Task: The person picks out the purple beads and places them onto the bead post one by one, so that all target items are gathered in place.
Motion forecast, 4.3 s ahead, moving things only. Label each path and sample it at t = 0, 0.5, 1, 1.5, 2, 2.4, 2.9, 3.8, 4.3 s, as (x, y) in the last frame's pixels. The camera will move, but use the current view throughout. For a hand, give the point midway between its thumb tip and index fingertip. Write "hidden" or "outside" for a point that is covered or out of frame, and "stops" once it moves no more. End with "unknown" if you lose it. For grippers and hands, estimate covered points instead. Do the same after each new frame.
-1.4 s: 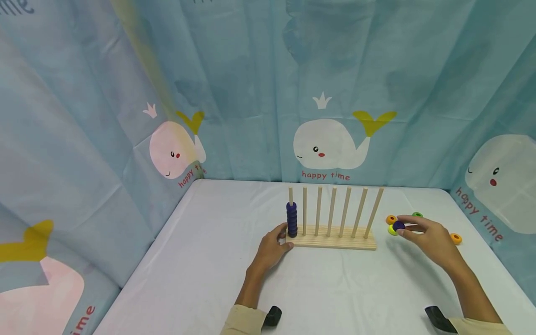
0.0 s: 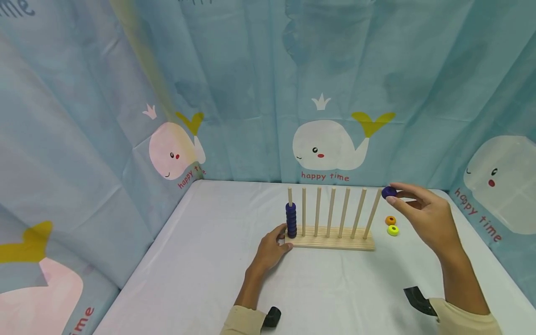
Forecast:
purple bead: (389, 193) (366, 188) (345, 184) (328, 184) (314, 185) (306, 186) (298, 185) (291, 186) (290, 187)
right hand: (388, 194) (366, 188) (343, 185) (325, 185) (309, 185) (302, 186) (294, 186) (286, 188) (285, 188)

